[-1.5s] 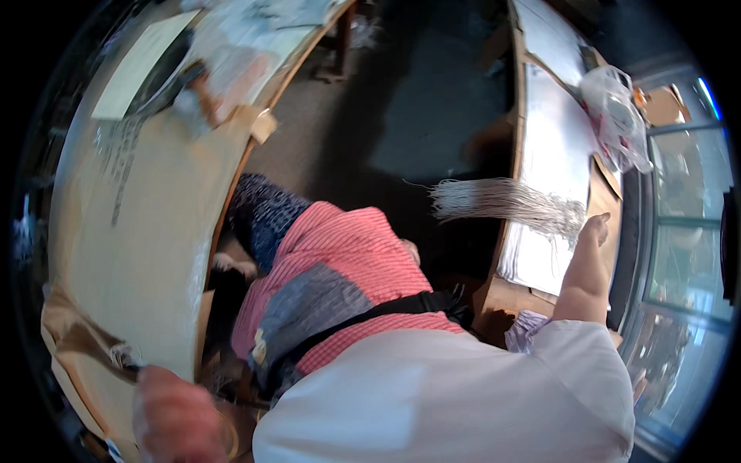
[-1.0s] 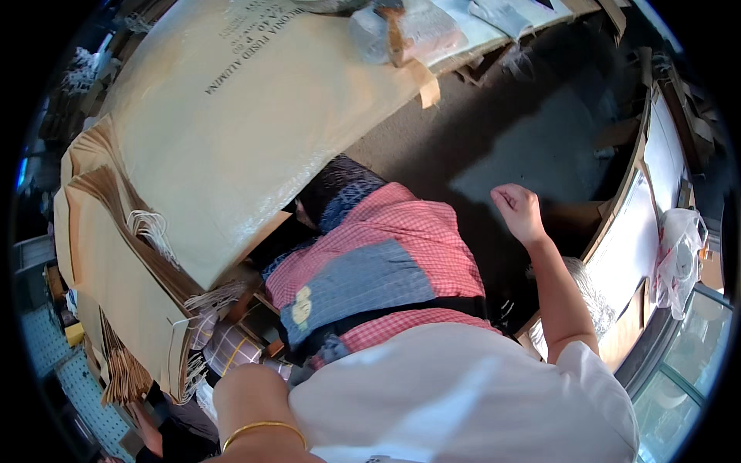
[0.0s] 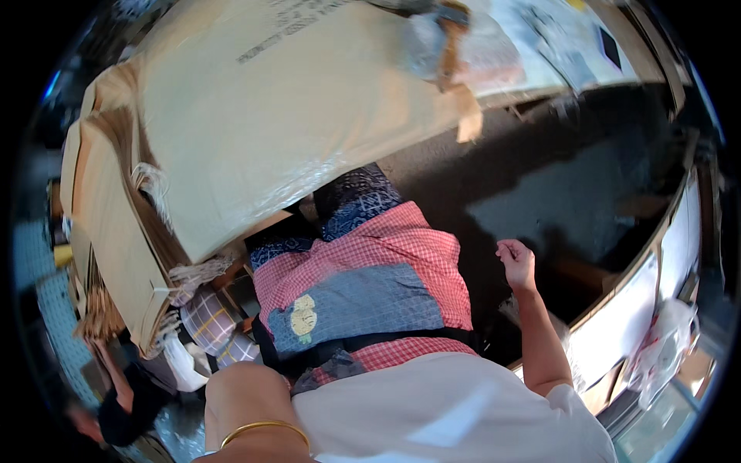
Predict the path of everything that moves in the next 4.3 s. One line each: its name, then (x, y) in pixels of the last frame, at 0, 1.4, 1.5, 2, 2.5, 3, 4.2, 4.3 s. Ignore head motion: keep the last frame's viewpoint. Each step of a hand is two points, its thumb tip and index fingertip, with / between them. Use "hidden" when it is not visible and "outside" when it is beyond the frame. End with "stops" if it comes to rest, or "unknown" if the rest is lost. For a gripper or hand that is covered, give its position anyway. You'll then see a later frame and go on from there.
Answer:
right hand: (502, 244)/(499, 243) (280, 218)/(264, 174) (254, 237)/(235, 197) (391, 228)/(374, 205) (364, 177)/(336, 123) (358, 186)/(336, 138) outside/(408, 7) outside/(410, 6)

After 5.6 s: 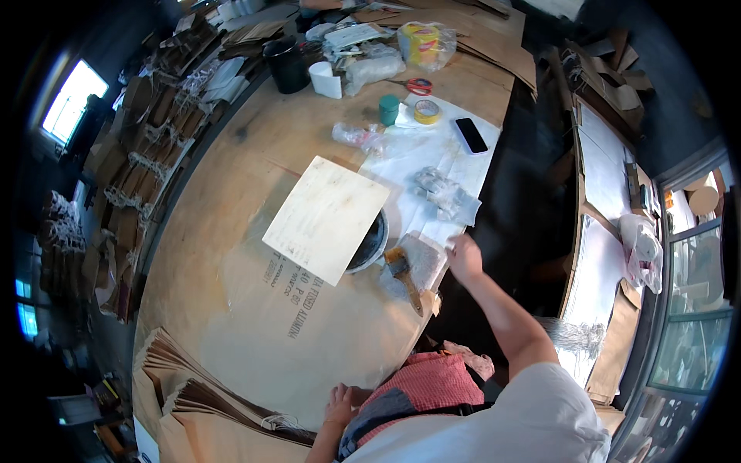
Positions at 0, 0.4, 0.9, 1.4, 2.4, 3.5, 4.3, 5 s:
left hand: (360, 411)/(351, 388) (356, 414)/(349, 391) (356, 417)/(347, 393) (356, 420)/(347, 395) (336, 450)/(324, 445) outside outside (483, 462)/(487, 457)
right hand: (447, 252)/(451, 244) (463, 208)/(466, 196) (466, 200)/(467, 193) (464, 202)/(471, 195) (345, 379)/(344, 373) (315, 433)/(313, 421) (307, 415)/(313, 408) outside

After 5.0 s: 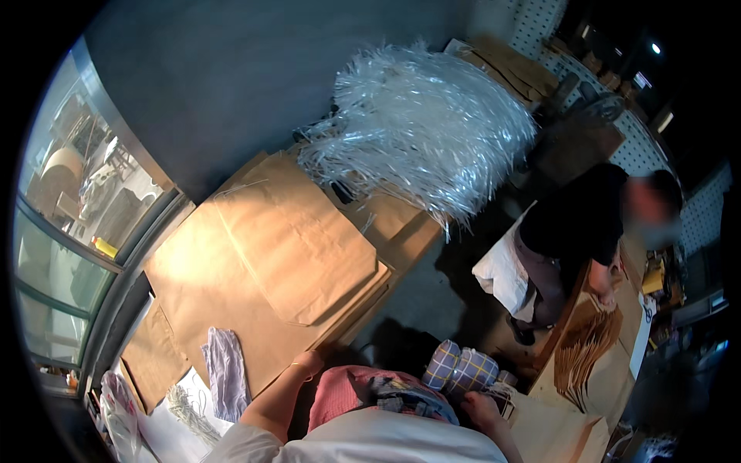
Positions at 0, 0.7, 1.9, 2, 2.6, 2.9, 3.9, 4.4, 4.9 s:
single clear plastic tying strip: hidden hidden hidden hidden (340, 132) (352, 124) (448, 453) (474, 447) (499, 438)
bundle of clear plastic strips: (338, 164) (338, 164) (338, 156) (338, 149) (345, 151) (352, 157) hidden hidden hidden
left hand: (323, 362)/(317, 363) (326, 347)/(320, 351) (376, 306)/(374, 309) (363, 280)/(359, 280) (353, 162)/(349, 168) (350, 172)/(357, 180) outside (583, 417)/(581, 415) (578, 365)/(575, 372)
right hand: (462, 406)/(466, 400) (448, 300)/(449, 296) (312, 159)/(310, 160) (314, 154)/(312, 154) (344, 168)/(339, 162) (358, 143)/(351, 136) (377, 378)/(376, 371) (365, 440)/(355, 431) outside/(340, 461)

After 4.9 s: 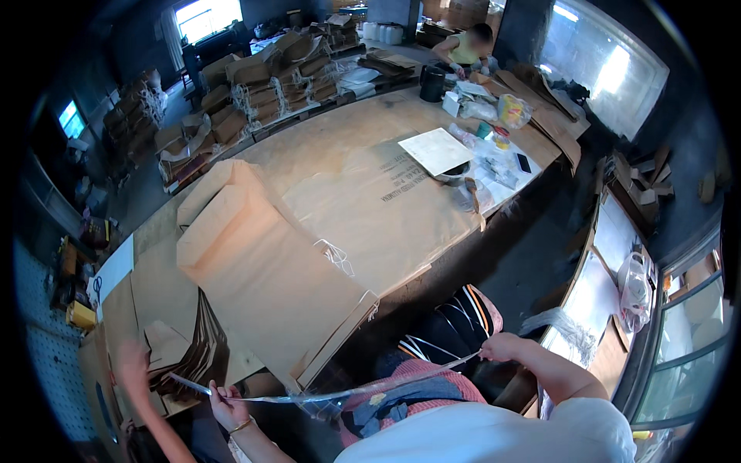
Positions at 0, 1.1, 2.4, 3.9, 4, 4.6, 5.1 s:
stack of brown paper bags: (272, 289) (272, 289) (272, 289) (345, 239) (351, 231) (379, 232) (361, 223)
single clear plastic tying strip: (342, 394) (385, 165) (339, 195) stops
left hand: (207, 388)/(211, 380) (252, 247)/(259, 241) (341, 228)/(336, 213) (371, 299)/(370, 298) (382, 291)/(381, 292) (370, 312)/(353, 303) (324, 291)/(317, 295)
right hand: (478, 357)/(486, 359) (471, 113)/(473, 113) (421, 244)/(415, 246) (352, 202)/(334, 195) (360, 213)/(354, 206) (425, 200)/(422, 194) (409, 194)/(403, 185)

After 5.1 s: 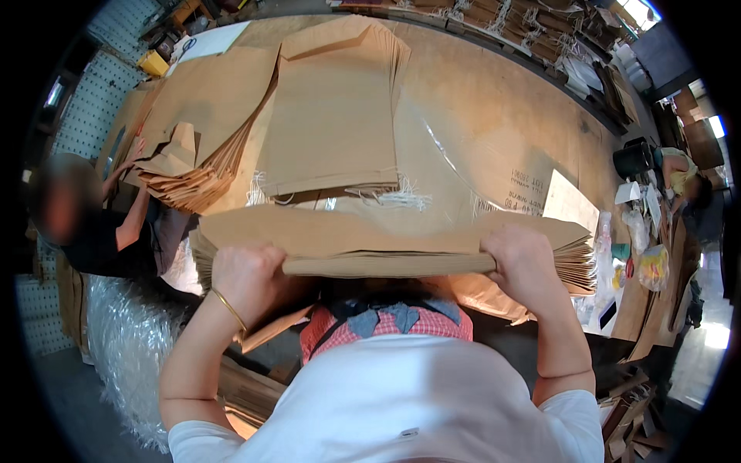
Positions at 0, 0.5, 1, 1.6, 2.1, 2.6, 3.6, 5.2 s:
stack of brown paper bags: (388, 249) (381, 232) (438, 229) (430, 210) (426, 208) (430, 208) (432, 211) (377, 262)
left hand: (290, 264)/(280, 262) (273, 240)/(268, 226) (324, 249)/(326, 211) (322, 243)/(321, 213) (324, 243)/(322, 216) (318, 244)/(312, 223) (309, 240)/(303, 218) (278, 281)/(277, 274)
right hand: (485, 263)/(490, 250) (468, 242)/(469, 231) (598, 254)/(582, 226) (545, 201)/(523, 184) (540, 184)/(514, 172) (534, 160)/(511, 149) (547, 223)/(525, 203) (473, 299)/(471, 296)

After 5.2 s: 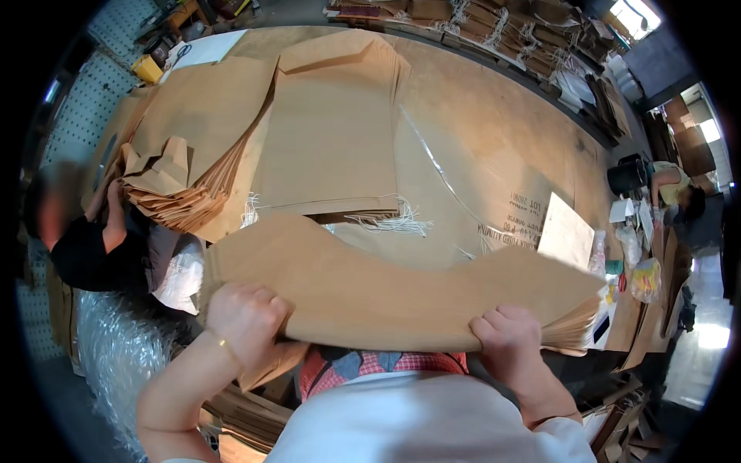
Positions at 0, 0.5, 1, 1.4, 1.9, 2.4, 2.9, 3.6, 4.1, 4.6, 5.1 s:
stack of brown paper bags: (388, 307) (392, 289) (337, 279) (327, 269) (318, 269) (324, 266) (336, 271) (334, 275) (333, 272) (330, 273) (327, 270)
left hand: (285, 323)/(284, 316) (299, 262)/(309, 255) (312, 266)/(314, 236) (291, 316)/(239, 278) (227, 248)/(250, 220) (230, 219)/(260, 195) (266, 179)/(299, 180) (275, 213)/(287, 209) (269, 214)/(281, 208) (203, 218)/(229, 196) (242, 363)/(246, 353)
right hand: (479, 336)/(477, 333) (477, 316)/(481, 304) (338, 276)/(342, 261) (347, 282)/(338, 251) (353, 282)/(347, 251) (353, 281)/(352, 255) (352, 286)/(345, 256) (353, 290)/(341, 256) (355, 290)/(342, 255) (351, 288)/(326, 236) (349, 282)/(327, 233)

